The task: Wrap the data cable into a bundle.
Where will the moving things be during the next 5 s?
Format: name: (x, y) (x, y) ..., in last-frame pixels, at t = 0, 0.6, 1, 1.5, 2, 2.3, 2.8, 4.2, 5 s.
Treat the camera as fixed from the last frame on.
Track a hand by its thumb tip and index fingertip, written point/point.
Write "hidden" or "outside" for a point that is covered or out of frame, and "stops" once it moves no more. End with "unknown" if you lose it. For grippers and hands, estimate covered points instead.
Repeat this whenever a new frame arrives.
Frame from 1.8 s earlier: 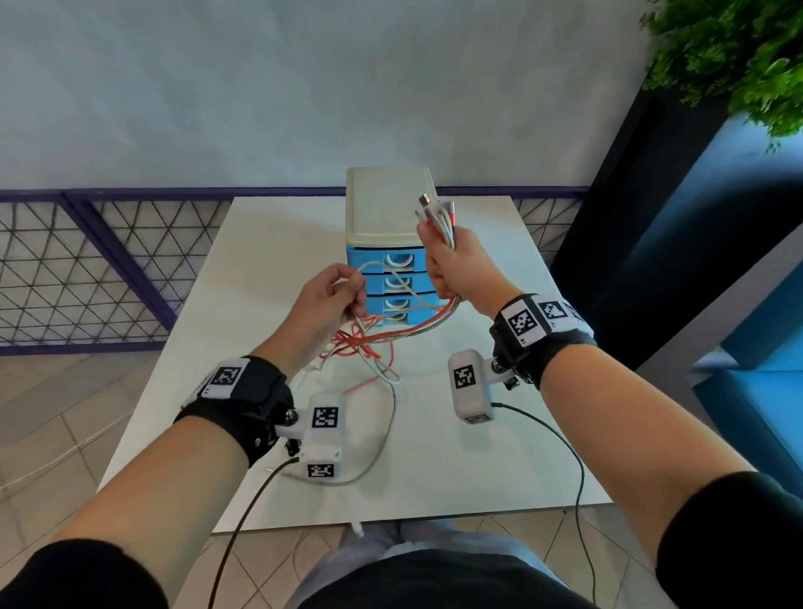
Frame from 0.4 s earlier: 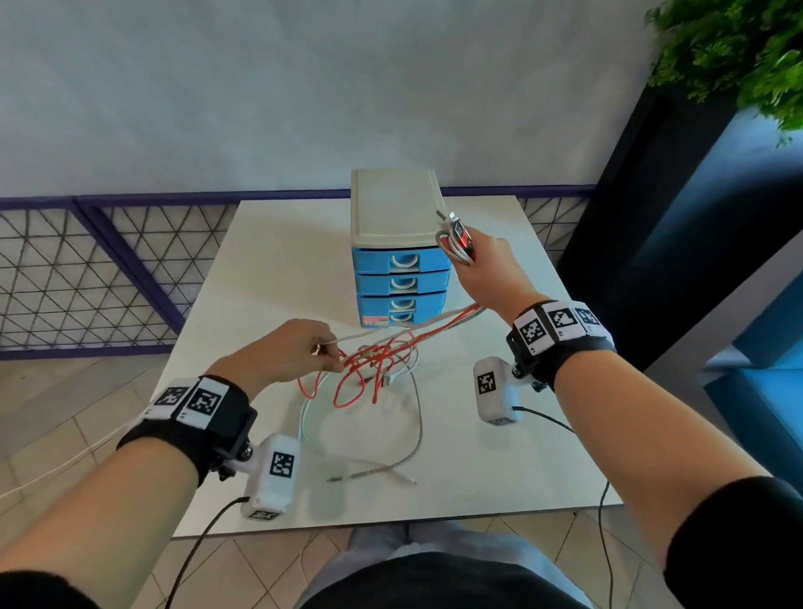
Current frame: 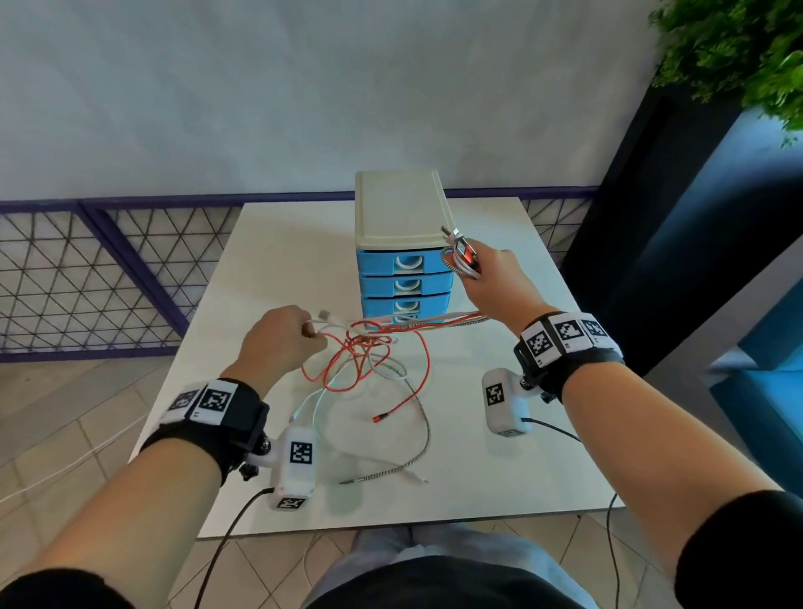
bunch of red, white and grey data cables: (391, 330) (399, 340) (450, 364) (445, 339) (451, 362) (443, 350) (413, 355) (402, 341) (440, 358)
left hand: (320, 336)/(310, 339) (320, 282)/(326, 296) (302, 341)/(282, 347) (362, 353)/(363, 353) (402, 322)/(396, 331) (377, 328)/(357, 342) (366, 376)/(357, 373) (368, 241)/(374, 242) (336, 380)/(329, 377)
right hand: (459, 262)/(458, 267) (448, 245)/(460, 266) (482, 230)/(489, 252) (471, 201)/(479, 235) (454, 238)/(470, 265) (447, 225)/(462, 253) (441, 227)/(450, 249) (461, 260)/(472, 278) (505, 243)/(505, 253)

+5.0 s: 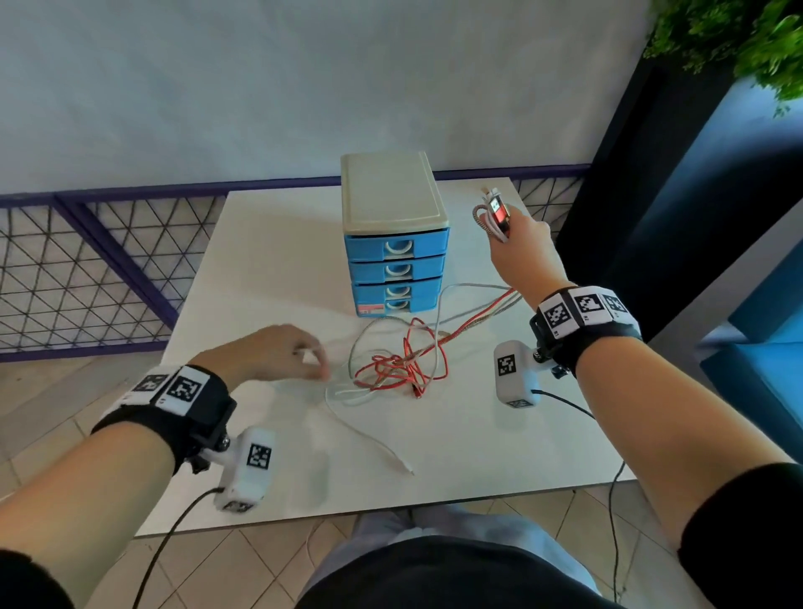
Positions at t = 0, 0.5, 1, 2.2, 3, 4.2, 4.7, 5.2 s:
bunch of red, white and grey data cables: (433, 343) (430, 332) (429, 316) (424, 318) (413, 314) (392, 284) (390, 303) (390, 273)
left hand: (328, 369)/(322, 366) (379, 302)/(386, 287) (435, 280)/(441, 300) (400, 320)/(406, 357) (391, 286)/(384, 289) (378, 296)/(380, 322) (333, 381)/(343, 379) (380, 251)/(396, 265)
right hand: (496, 224)/(496, 234) (450, 205)/(462, 236) (432, 208)/(436, 243) (464, 199)/(466, 229) (392, 276)/(371, 308) (400, 275)/(401, 286) (455, 256)/(450, 266) (399, 268)/(402, 282)

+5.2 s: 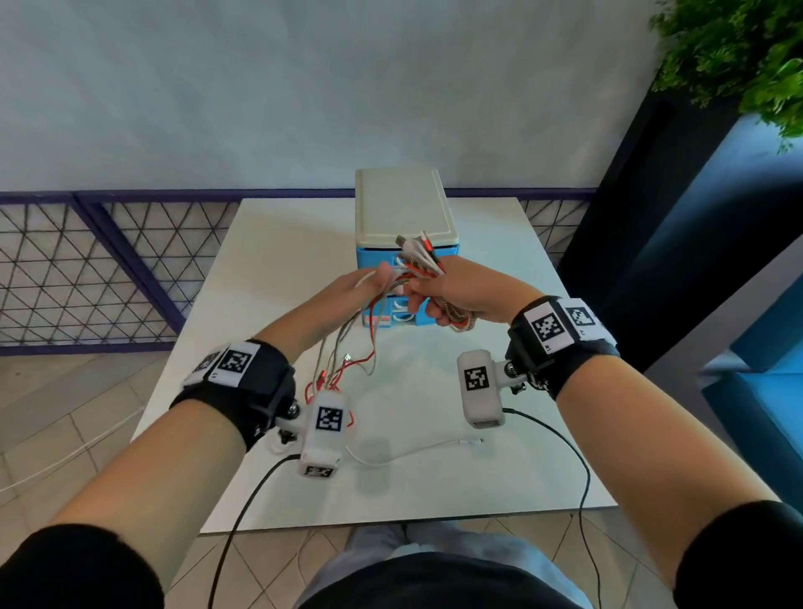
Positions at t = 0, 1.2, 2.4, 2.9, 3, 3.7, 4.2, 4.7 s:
bunch of red, white and grey data cables: (401, 286) (434, 294) (442, 332) (435, 301) (438, 298) (441, 279) (443, 272) (438, 303)
left hand: (394, 265)/(407, 279) (423, 268)/(430, 283) (428, 385)/(430, 395) (349, 357)/(360, 369) (349, 347)/(362, 359) (317, 359)/(302, 381) (419, 359)/(407, 339) (379, 339)/(364, 368)
right hand: (411, 282)/(413, 296) (424, 258)/(403, 269) (465, 225)/(468, 256) (513, 175)/(509, 202) (513, 171)/(508, 199) (532, 153)/(525, 183) (493, 170)/(484, 201) (510, 191)/(506, 220)

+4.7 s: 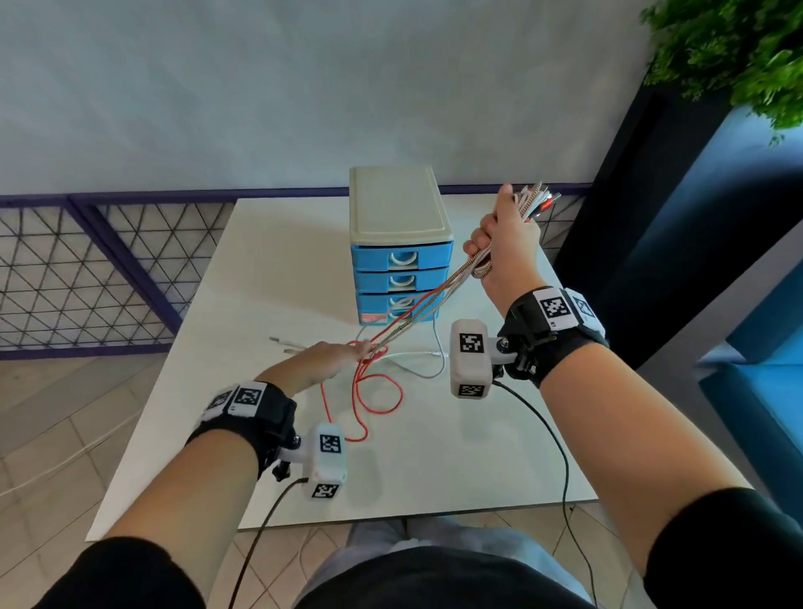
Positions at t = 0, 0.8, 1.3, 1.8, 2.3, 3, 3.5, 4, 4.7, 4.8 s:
bunch of red, white and grey data cables: (433, 299) (439, 292) (421, 289) (433, 300) (442, 294) (424, 321) (436, 292) (431, 289) stops
left hand: (375, 337)/(360, 366) (327, 375)/(323, 375) (410, 253)/(430, 316) (385, 292)/(399, 345) (395, 302)/(397, 314) (401, 303)/(389, 293) (373, 356)/(367, 348) (367, 339)/(376, 324) (371, 323)/(353, 323) (376, 315)/(359, 303)
right hand: (502, 187)/(499, 215) (500, 166)/(502, 197) (429, 194)/(433, 225) (488, 191)/(486, 219) (419, 253)/(408, 281) (391, 316)/(390, 322) (420, 297)/(429, 299) (445, 278)/(445, 282) (422, 271)/(429, 276) (418, 273)/(427, 276)

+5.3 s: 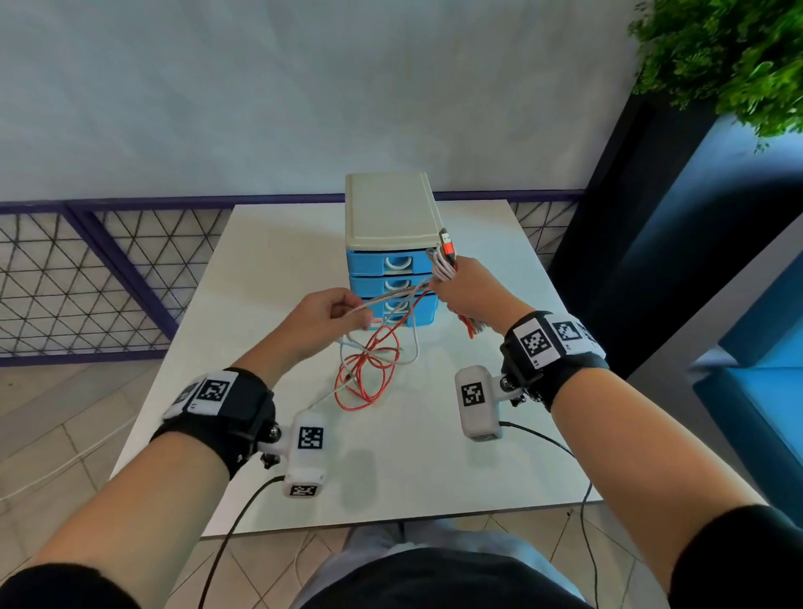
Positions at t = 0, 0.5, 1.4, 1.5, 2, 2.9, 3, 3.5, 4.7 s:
bunch of red, white and grey data cables: (414, 299) (407, 304) (403, 296) (408, 287) (410, 287) (425, 293) (426, 293) (424, 312) (419, 315)
left hand: (369, 310)/(366, 317) (362, 305)/(366, 379) (362, 392)/(339, 364) (351, 396)/(328, 383) (409, 304)/(400, 277) (384, 289)/(382, 323) (381, 300)/(379, 334) (390, 287)/(396, 309) (413, 353)/(407, 370)
right hand: (435, 279)/(439, 284) (435, 272)/(437, 272) (427, 272)/(430, 275) (434, 262)/(437, 267) (405, 285)/(412, 292) (414, 288)/(416, 294) (419, 289)/(418, 291) (404, 264)/(395, 294) (420, 285)/(406, 300)

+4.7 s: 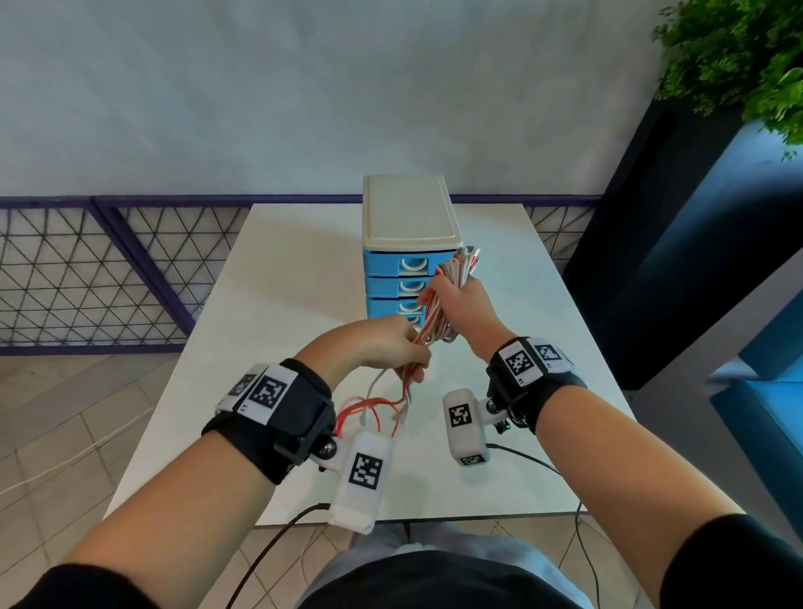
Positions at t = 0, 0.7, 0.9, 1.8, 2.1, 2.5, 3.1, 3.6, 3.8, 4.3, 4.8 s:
bunch of red, white and grey data cables: (434, 316) (456, 300) (457, 300) (459, 300) (465, 306) (442, 314) (447, 327) (501, 289) (493, 290) (470, 302) (439, 321)
left hand: (427, 354)/(421, 371) (407, 354)/(417, 374) (398, 346)/(411, 359) (429, 329)/(423, 373) (408, 343)/(412, 372) (412, 315)/(411, 310) (409, 302)/(399, 314) (350, 340)/(343, 365) (340, 358)/(339, 380) (379, 279)/(391, 290) (445, 312)/(440, 320)
right hand: (436, 287)/(422, 302) (468, 233)/(473, 255) (479, 233)/(481, 253) (484, 232)/(481, 247) (480, 237)/(481, 256) (416, 288)/(415, 307) (414, 317)/(414, 327) (486, 252)/(478, 265) (481, 253)/(471, 265) (447, 271)/(453, 282) (417, 281)/(403, 302)

